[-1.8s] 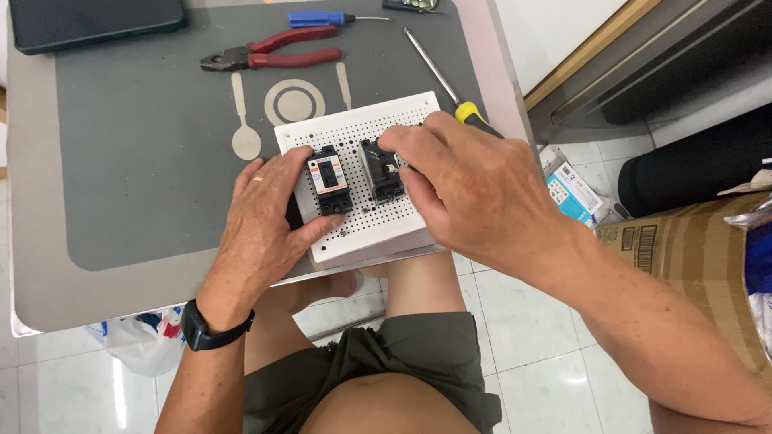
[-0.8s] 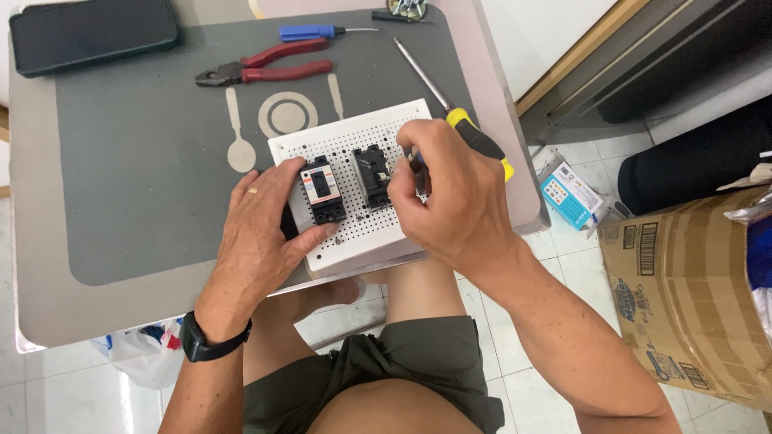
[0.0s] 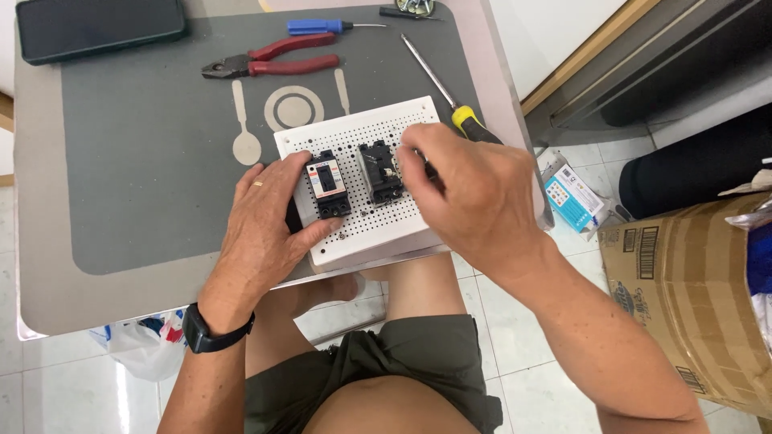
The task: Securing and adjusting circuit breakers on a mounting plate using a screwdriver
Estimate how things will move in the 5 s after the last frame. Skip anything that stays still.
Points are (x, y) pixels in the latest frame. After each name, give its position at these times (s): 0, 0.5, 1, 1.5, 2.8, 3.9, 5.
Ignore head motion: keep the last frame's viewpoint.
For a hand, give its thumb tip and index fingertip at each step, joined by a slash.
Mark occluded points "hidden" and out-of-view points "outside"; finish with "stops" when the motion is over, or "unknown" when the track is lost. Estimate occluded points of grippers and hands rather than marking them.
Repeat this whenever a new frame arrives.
black screwdriver with blue cap: (431, 172) (418, 174) (430, 169) (419, 176) (409, 177) (423, 157) (407, 180)
right hand: (421, 139)/(411, 155) (420, 163)/(381, 127) (403, 152)/(403, 129) (415, 179)/(365, 144) (410, 175)/(358, 127) (383, 150)/(411, 132) (409, 178)/(354, 129)

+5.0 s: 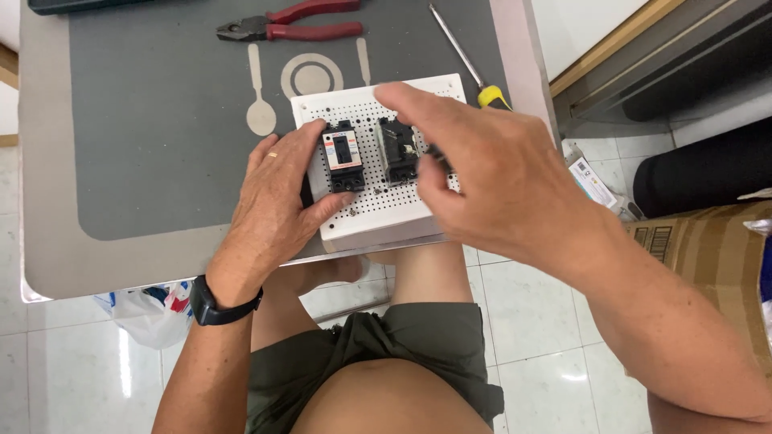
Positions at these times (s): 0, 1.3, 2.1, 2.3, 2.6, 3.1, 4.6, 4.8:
black screwdriver with blue cap: (437, 157) (447, 133) (443, 137) (445, 127) (444, 128) (443, 139) (454, 142) (460, 139)
right hand: (438, 154)/(385, 96) (441, 127)/(406, 93) (430, 134)/(403, 89) (434, 122)/(410, 88) (427, 119)/(412, 93) (451, 146)/(390, 82) (451, 143)/(405, 92) (460, 143)/(417, 82)

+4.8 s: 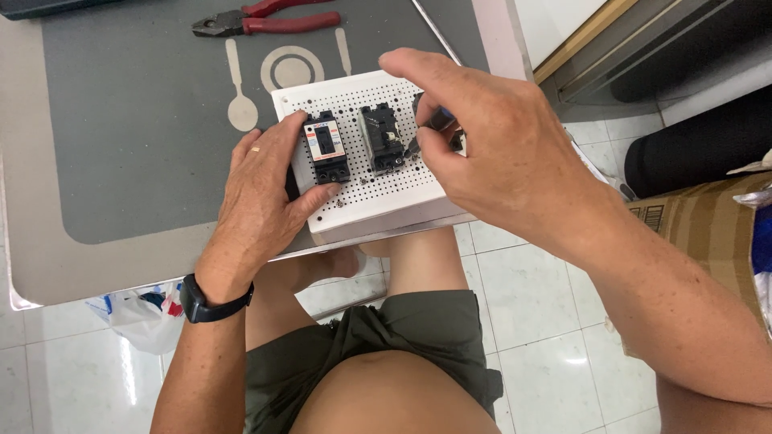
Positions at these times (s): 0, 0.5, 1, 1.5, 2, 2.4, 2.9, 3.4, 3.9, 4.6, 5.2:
black screwdriver with blue cap: (437, 122) (429, 127) (426, 118) (423, 127) (425, 123) (428, 123) (445, 113) (460, 130) (456, 133) (473, 133) (487, 140)
right hand: (437, 126)/(389, 65) (442, 138)/(380, 83) (388, 123)/(402, 80) (428, 125)/(372, 71) (387, 123)/(386, 59) (425, 111)/(381, 71) (442, 107)/(395, 50) (457, 121)/(419, 81) (454, 126)/(414, 86) (470, 130)/(456, 85) (485, 137)/(469, 93)

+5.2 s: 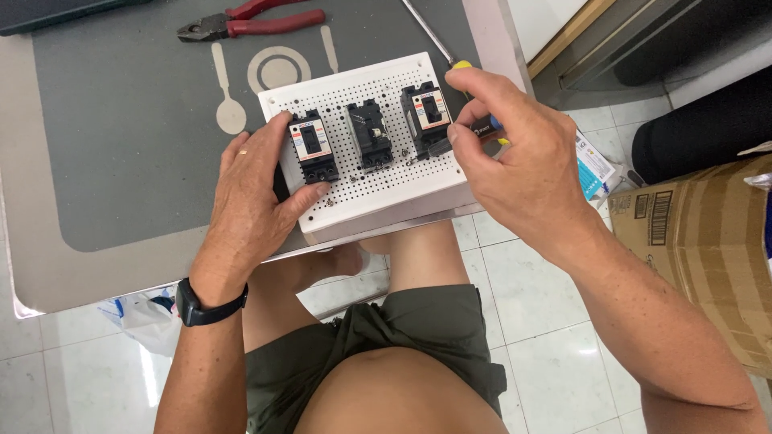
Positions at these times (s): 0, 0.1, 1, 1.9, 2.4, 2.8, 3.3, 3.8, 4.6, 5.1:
black screwdriver with blue cap: (470, 131) (471, 132) (454, 141) (430, 137) (430, 126) (430, 119) (423, 130) (417, 140) (418, 138) (475, 152)
right hand: (469, 129)/(449, 85) (466, 129)/(447, 89) (452, 138)/(418, 109) (410, 130)/(395, 86) (417, 128)/(385, 93) (408, 94)/(428, 113) (391, 119)/(444, 111) (428, 143)/(433, 121) (426, 153)/(434, 115) (415, 145)/(461, 110)

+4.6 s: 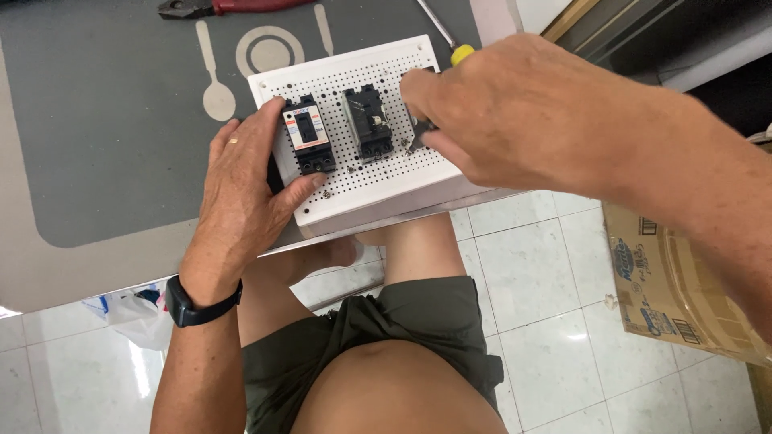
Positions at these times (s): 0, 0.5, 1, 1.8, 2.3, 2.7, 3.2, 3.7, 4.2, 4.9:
white perforated mounting plate with circuit breakers: (357, 130) (356, 133) (351, 128) (363, 92) (364, 101) (375, 124) (376, 129) (377, 132) (379, 135) (375, 138)
black screwdriver with blue cap: (423, 128) (482, 143) (539, 157) (511, 118) (455, 102) (483, 84) hidden hidden hidden hidden
left hand: (319, 176)/(278, 101) (318, 176)/(277, 99) (311, 191)/(274, 113) (318, 176)/(286, 111) (320, 177)/(291, 114) (326, 187)/(292, 118) (325, 188)/(289, 118) (322, 190)/(286, 117) stops
right hand: (432, 144)/(441, 103) (419, 135)/(468, 98) (569, 161)/(573, 160) (497, 116)/(524, 94) (487, 97)/(473, 107) (467, 63)/(466, 71) (455, 87)/(428, 94) (477, 92)/(442, 83) (473, 92)/(436, 77) (472, 91)/(432, 72)

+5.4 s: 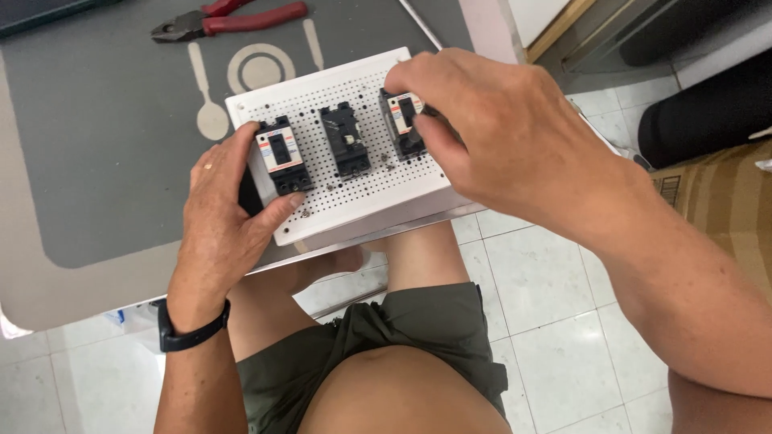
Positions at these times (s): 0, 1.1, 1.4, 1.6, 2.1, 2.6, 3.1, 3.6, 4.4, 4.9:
black screwdriver with blue cap: (432, 115) (425, 114) (437, 117) (435, 120) (426, 130) (415, 141) (445, 106) (441, 103) (435, 107) (428, 112)
left hand: (297, 194)/(254, 128) (291, 192)/(245, 124) (262, 189)/(238, 149) (281, 219)/(272, 208) (312, 206)/(310, 206) (306, 208)/(309, 205) (366, 301)/(418, 218) unknown
right hand: (435, 108)/(404, 88) (410, 102)/(384, 88) (416, 108)/(394, 84) (412, 109)/(393, 94) (416, 121)/(378, 115) (426, 121)/(378, 106) (424, 110)/(400, 87) (403, 99)/(414, 91) (417, 80)/(434, 94) (430, 98)/(410, 88)

